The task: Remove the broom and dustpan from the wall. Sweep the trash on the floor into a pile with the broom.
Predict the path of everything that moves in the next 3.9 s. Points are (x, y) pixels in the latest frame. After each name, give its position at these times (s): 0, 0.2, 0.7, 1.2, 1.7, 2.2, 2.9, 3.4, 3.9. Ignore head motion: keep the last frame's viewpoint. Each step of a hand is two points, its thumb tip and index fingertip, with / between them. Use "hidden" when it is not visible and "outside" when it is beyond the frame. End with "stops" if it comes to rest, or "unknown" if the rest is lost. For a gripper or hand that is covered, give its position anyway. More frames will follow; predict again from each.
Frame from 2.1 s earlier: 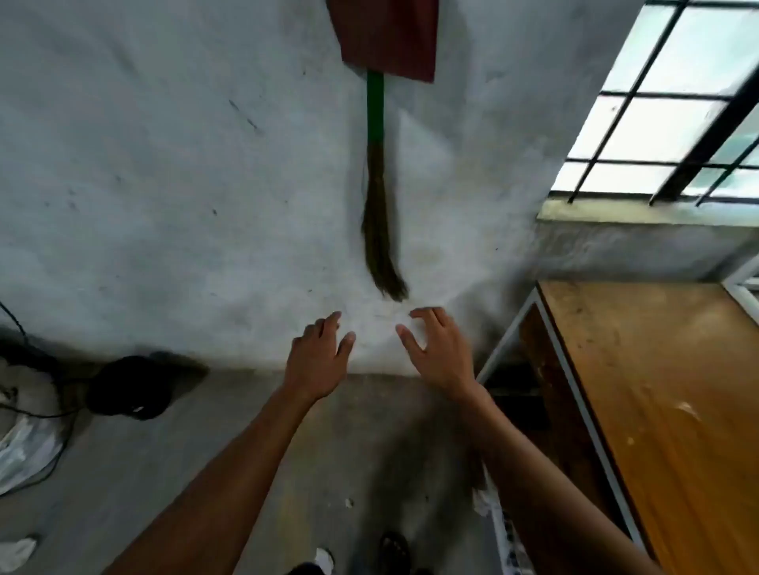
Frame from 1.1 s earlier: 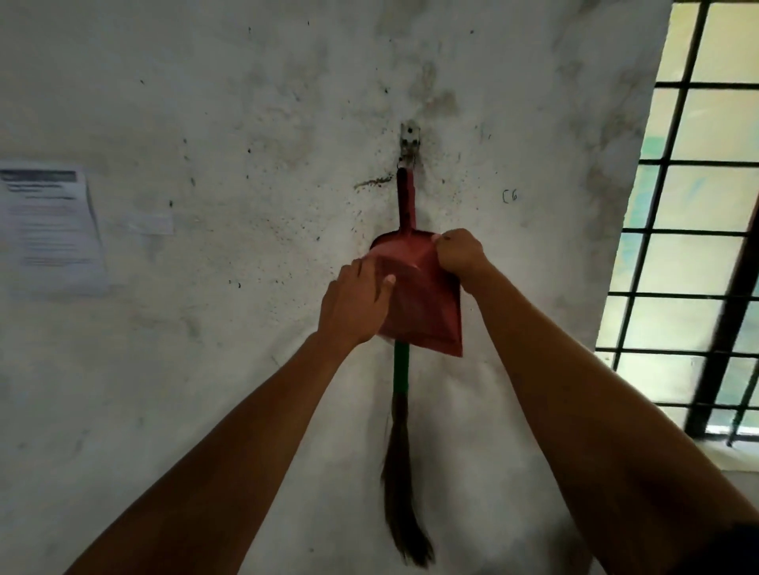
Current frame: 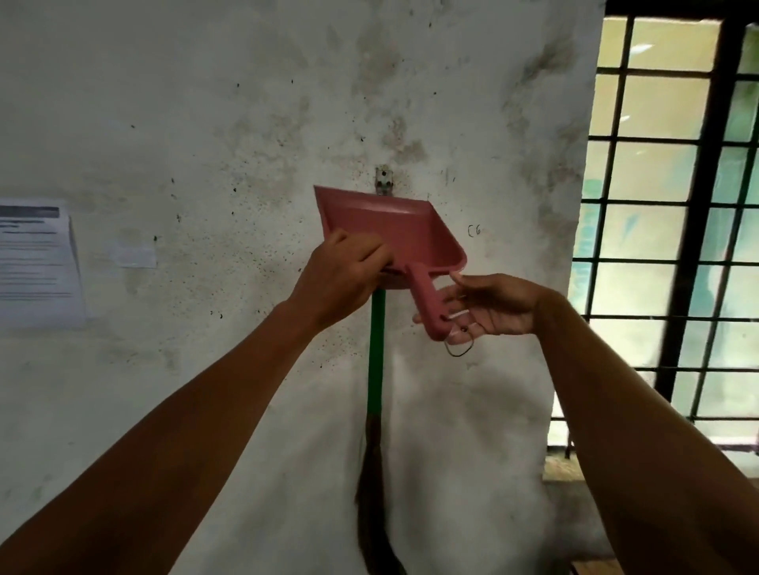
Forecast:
red plastic dustpan: (397, 237) (391, 238) (466, 199) (475, 257) (481, 265) (497, 265) (421, 383) outside outside
grass broom with green handle: (376, 385) (376, 385) (376, 385) (378, 382) (373, 380) (372, 327) (272, 543) outside outside
left hand: (387, 268)/(381, 258) (380, 271)/(387, 261) (382, 303)/(395, 286) (365, 402)/(391, 382) (360, 396)/(373, 386) (368, 338)/(376, 332) (294, 557)/(352, 517) outside outside
right hand: (449, 276)/(428, 304) (447, 263)/(406, 293) (440, 283)/(440, 282) (446, 331)/(447, 326) (446, 329)/(447, 329) (467, 327)/(466, 325) (443, 446)/(432, 473) outside outside

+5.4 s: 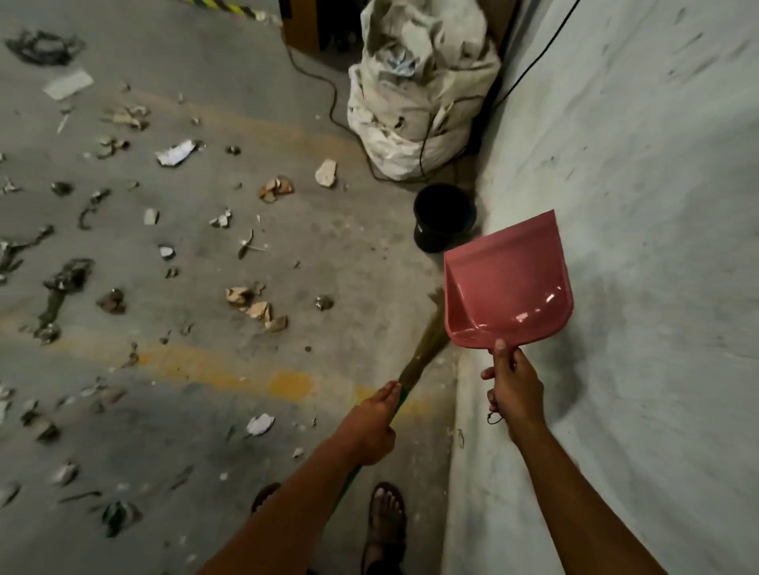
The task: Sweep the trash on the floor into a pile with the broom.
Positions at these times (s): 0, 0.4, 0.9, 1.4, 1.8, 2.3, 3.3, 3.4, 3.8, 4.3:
red plastic dustpan: (508, 288) (479, 333) (418, 329) (413, 330) (450, 340) (377, 333) (463, 302) (468, 293) (445, 284) (409, 262)
grass broom with green handle: (395, 401) (415, 419) (283, 381) (313, 391) (376, 425) (230, 420) (406, 349) (420, 337) (380, 298) (358, 286)
crumpled tan cardboard scraps: (256, 308) (256, 308) (249, 298) (160, 309) stops
left hand: (387, 428)/(396, 379) (406, 441)/(413, 415) (287, 388)/(279, 365) (316, 409)/(306, 382) (366, 449)/(376, 423) (236, 432)/(225, 408) (403, 365)/(402, 338) (415, 353)/(417, 327) (381, 314)/(377, 294) (359, 303)/(354, 284)
right hand: (503, 337)/(488, 350) (475, 366)/(467, 373) (417, 356)/(410, 363) (409, 359)/(402, 365) (445, 365)/(437, 371) (383, 365)/(375, 376) (458, 331)/(448, 342) (464, 322)/(455, 335) (443, 308)/(435, 319) (406, 285)/(401, 295)

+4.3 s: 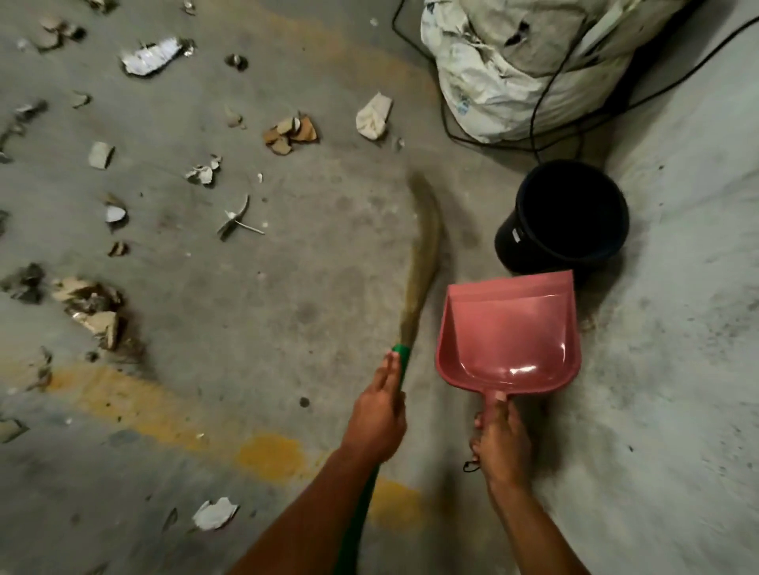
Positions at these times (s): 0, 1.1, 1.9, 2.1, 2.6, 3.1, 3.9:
red plastic dustpan: (509, 336) (430, 229) (529, 193) (507, 195) (480, 142) (414, 153) (361, 23)
grass broom with green handle: (400, 359) (245, 324) (435, 238) (387, 243) (374, 198) (271, 217) (262, 91)
crumpled off-white paper: (374, 116) (374, 116) (374, 116) (374, 116) (374, 116) (240, 108) outside
brown cardboard piece: (291, 133) (291, 133) (291, 133) (291, 133) (291, 133) (215, 140) (58, 166)
left hand: (398, 396)/(393, 354) (264, 340)/(233, 321) (429, 253)/(428, 232) (390, 258)/(380, 237) (387, 221)/(366, 196) (279, 214)/(261, 207) (278, 102)/(251, 89)
right hand: (500, 389)/(481, 397) (440, 280)/(422, 296) (522, 240)/(501, 257) (501, 240)/(482, 256) (475, 185)/(456, 214) (418, 192)/(405, 217) (374, 72)/(362, 102)

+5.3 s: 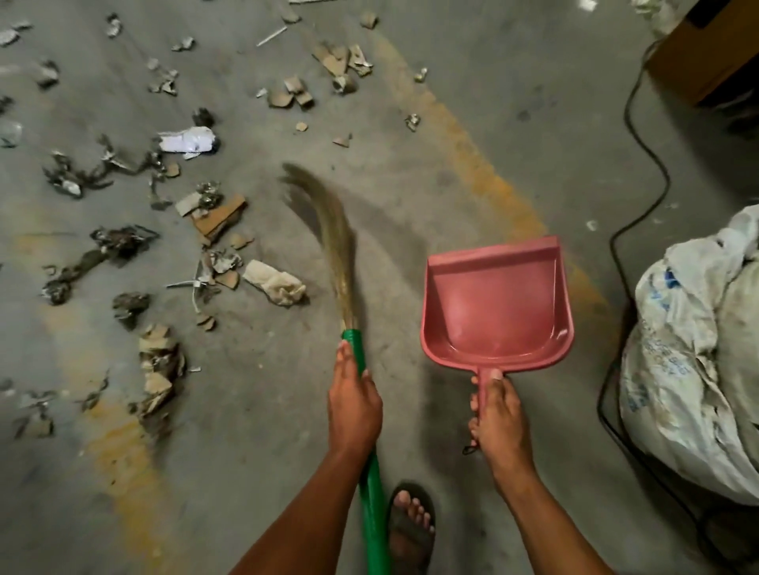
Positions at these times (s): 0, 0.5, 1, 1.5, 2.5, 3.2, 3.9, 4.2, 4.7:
red plastic dustpan: (497, 308) (414, 350) (254, 388) (126, 526) (177, 493) outside outside outside outside
grass broom with green handle: (353, 350) (253, 409) (160, 525) outside outside outside outside outside outside
crumpled off-white paper: (274, 282) (207, 286) (235, 280) stops
crumpled tan cardboard scraps: (158, 370) (158, 370) (158, 370) (158, 370) (152, 334) (162, 342) stops
left hand: (363, 374)/(344, 345) (263, 435)/(244, 403) (188, 545)/(140, 533) outside outside outside outside outside outside
right hand: (496, 371)/(472, 386) (419, 415)/(402, 436) (284, 449)/(286, 475) (176, 558)/(208, 572) (220, 529)/(241, 540) outside outside outside outside

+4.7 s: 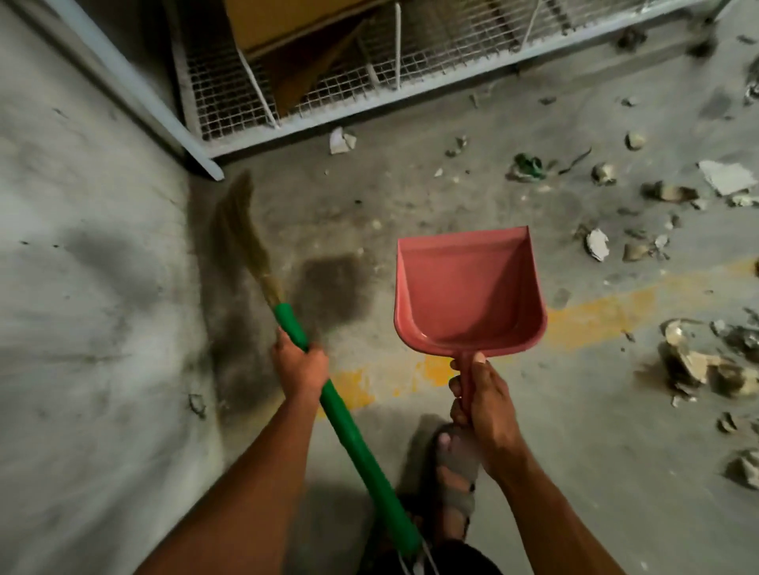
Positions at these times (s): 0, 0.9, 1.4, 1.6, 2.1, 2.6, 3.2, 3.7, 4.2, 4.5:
red plastic dustpan: (468, 295) (531, 267) (587, 297) (605, 313) (569, 320) (736, 380) (590, 238) (452, 169) (500, 187) (536, 177)
grass broom with green handle: (296, 336) (381, 240) (482, 303) (474, 302) (384, 316) (599, 394) (398, 281) (305, 239) (379, 182) (389, 179)
green plastic scrap: (528, 167) (528, 167) (649, 254) (698, 311) (701, 304) (737, 315) (739, 348) stops
folded white paper scrap: (342, 141) (447, 105) (545, 100) stops
left hand: (311, 343)/(290, 334) (373, 265)/(370, 237) (460, 321)/(479, 292) (455, 332)/(466, 293) (384, 343)/(373, 313) (573, 421)/(586, 390) (407, 318)/(384, 287) (321, 247)/(308, 248) (382, 190)/(373, 169) (396, 185)/(382, 167)
right hand: (480, 353)/(454, 373) (536, 309)/(512, 322) (580, 342)/(549, 349) (597, 359)/(564, 366) (566, 370)/(536, 378) (683, 417)/(643, 417) (582, 294)/(550, 307) (454, 212)/(433, 231) (488, 221)/(464, 235) (522, 210)/(496, 221)

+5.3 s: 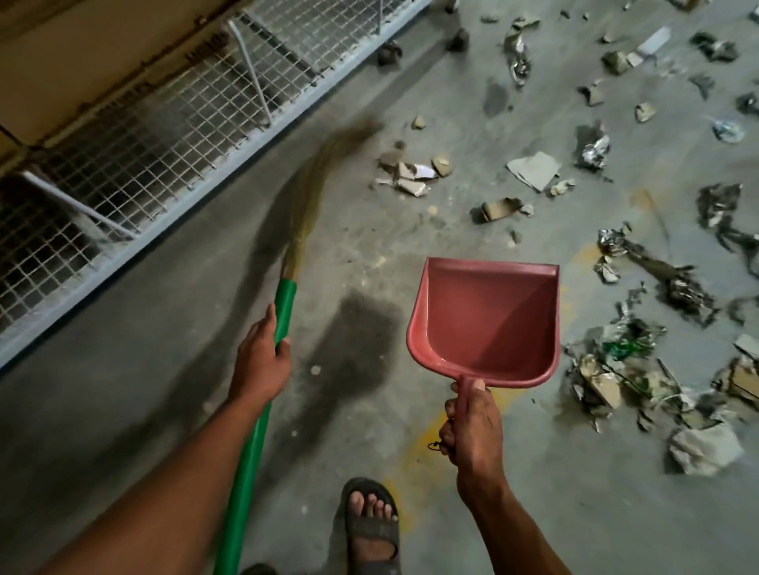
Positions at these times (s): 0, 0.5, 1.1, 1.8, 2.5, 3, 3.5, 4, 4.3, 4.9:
red plastic dustpan: (486, 322) (537, 338) (656, 443) (751, 481) outside outside outside outside outside (554, 176)
grass broom with green handle: (281, 314) (386, 285) (393, 353) (496, 399) (464, 368) (549, 424) (492, 460) (571, 455) (505, 329) (351, 184)
folded white paper scrap: (412, 175) (462, 193) (493, 240) hidden hidden hidden hidden hidden hidden hidden
left hand: (284, 342)/(266, 306) (381, 307)/(378, 274) (393, 379)/(382, 338) (489, 428)/(487, 379) (461, 392)/(456, 352) (535, 453)/(537, 406) (495, 492)/(475, 439) (563, 497)/(552, 436) (521, 351)/(487, 306) (358, 183)/(343, 175)
right hand: (479, 375)/(450, 390) (516, 388)/(491, 393) (620, 496)/(580, 488) (693, 530)/(656, 517) (732, 484)/(690, 466) outside/(742, 494) outside/(757, 559) outside/(734, 543) (728, 418)/(675, 407) (539, 228)/(508, 231)

